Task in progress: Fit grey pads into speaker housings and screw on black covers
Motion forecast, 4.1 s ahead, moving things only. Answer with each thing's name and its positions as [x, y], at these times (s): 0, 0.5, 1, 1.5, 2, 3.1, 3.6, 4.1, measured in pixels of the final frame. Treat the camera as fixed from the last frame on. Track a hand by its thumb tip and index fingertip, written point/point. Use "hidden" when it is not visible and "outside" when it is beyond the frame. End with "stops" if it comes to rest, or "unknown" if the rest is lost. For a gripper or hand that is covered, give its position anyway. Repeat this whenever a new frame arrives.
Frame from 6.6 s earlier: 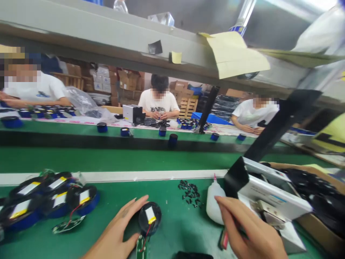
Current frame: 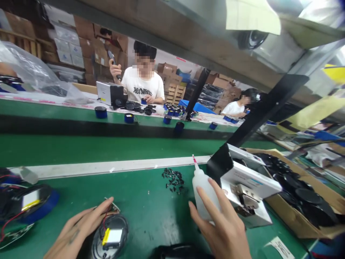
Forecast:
grey round disc with circuit board underside: [108, 209] [107, 208] [95, 211] [93, 216] [96, 211] [86, 231] [84, 234] [83, 232]
white glue bottle with pink nozzle: [205, 194] [197, 199] stops
right hand: [199, 203]/[195, 191] [188, 197]/[189, 191] [106, 220]/[87, 227] [162, 177]/[164, 175] [167, 179]/[171, 181] [93, 227]/[103, 223] [92, 229]/[104, 226] [86, 226]/[101, 223]

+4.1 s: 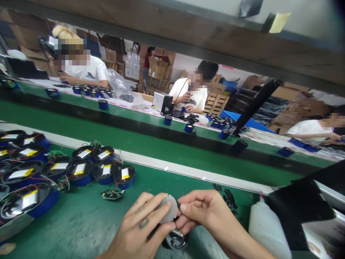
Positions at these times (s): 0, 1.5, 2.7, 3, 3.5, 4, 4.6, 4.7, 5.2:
blue round speaker housing with battery: [176, 237] [176, 237] [176, 237] [176, 237] [173, 237] [175, 240] [177, 243] [177, 243] [176, 249]
grey round disc with circuit board underside: [168, 209] [169, 212] [172, 213] [183, 207] [179, 211] [180, 212] [181, 217] [181, 217] [181, 232]
left hand: [166, 220]/[174, 207] [171, 222]/[176, 211] [171, 197]/[166, 198] [164, 209]/[171, 199] [168, 218]/[173, 227] [170, 227]/[178, 226] [171, 228]/[177, 234] [170, 225]/[175, 234] [173, 240]/[174, 238]
right hand: [177, 205]/[176, 208] [179, 208]/[179, 212] [169, 225]/[170, 204] [184, 215]/[178, 198] [181, 221]/[176, 205] [182, 224]/[177, 209] [183, 227]/[178, 210] [182, 229]/[178, 211] [187, 240]/[179, 214]

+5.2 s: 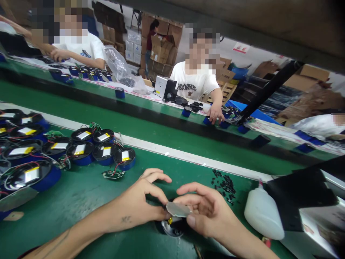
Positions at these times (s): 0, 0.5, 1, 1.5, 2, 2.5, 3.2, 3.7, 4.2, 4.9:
blue round speaker housing with battery: [173, 224] [174, 222] [175, 223] [179, 212] [177, 211] stops
grey round disc with circuit board underside: [178, 209] [177, 204] [182, 203] [184, 196] [189, 198] [188, 199] [185, 200] [183, 201] [185, 206] [183, 209]
small black plastic piece: hidden hidden hidden hidden [158, 194] [160, 196] [164, 196] [170, 200] [170, 197] hidden
left hand: [170, 216]/[172, 214] [164, 218]/[170, 222] [164, 243]/[178, 219] [163, 204]/[177, 204] [154, 189]/[164, 193] [155, 189]/[160, 199] [162, 194]/[165, 200] [166, 200]/[174, 203] [166, 197]/[173, 199] [168, 199]/[179, 205]
right hand: [185, 217]/[177, 193] [183, 207]/[177, 198] [188, 198]/[179, 211] [190, 195]/[179, 196] [194, 204]/[183, 198] [194, 204]/[183, 199] [187, 209]/[180, 200] [185, 211]/[180, 199] [187, 218]/[181, 203] [188, 220]/[178, 206]

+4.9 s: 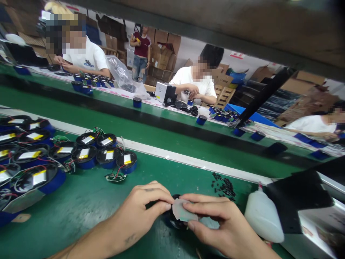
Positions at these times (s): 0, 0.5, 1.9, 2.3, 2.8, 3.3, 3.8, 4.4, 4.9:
grey round disc with circuit board underside: [184, 211] [186, 207] [187, 204] [185, 206] [187, 222] [186, 216] [187, 216] [184, 217] [185, 201]
left hand: [169, 201]/[180, 207] [172, 205]/[184, 201] [175, 204]/[178, 187] [167, 206]/[166, 200] unknown
right hand: [189, 221]/[179, 207] [189, 217]/[183, 203] [192, 215]/[184, 204] [187, 218]/[179, 203] [193, 234]/[182, 219] [192, 232]/[181, 216] [195, 231]/[183, 214] [190, 230]/[180, 214] [189, 214]/[182, 201]

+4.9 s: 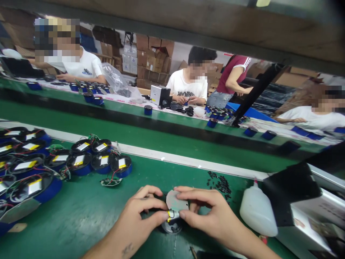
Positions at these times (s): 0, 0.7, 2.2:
blue round speaker housing with battery: [173, 218] [174, 214] [166, 218]
grey round disc with circuit board underside: [177, 201] [177, 214] [171, 217]
left hand: [164, 212]/[170, 215] [169, 204]/[168, 198] [169, 201]/[169, 197]
right hand: [180, 213]/[174, 202] [184, 227]/[170, 205] [178, 228]/[166, 222]

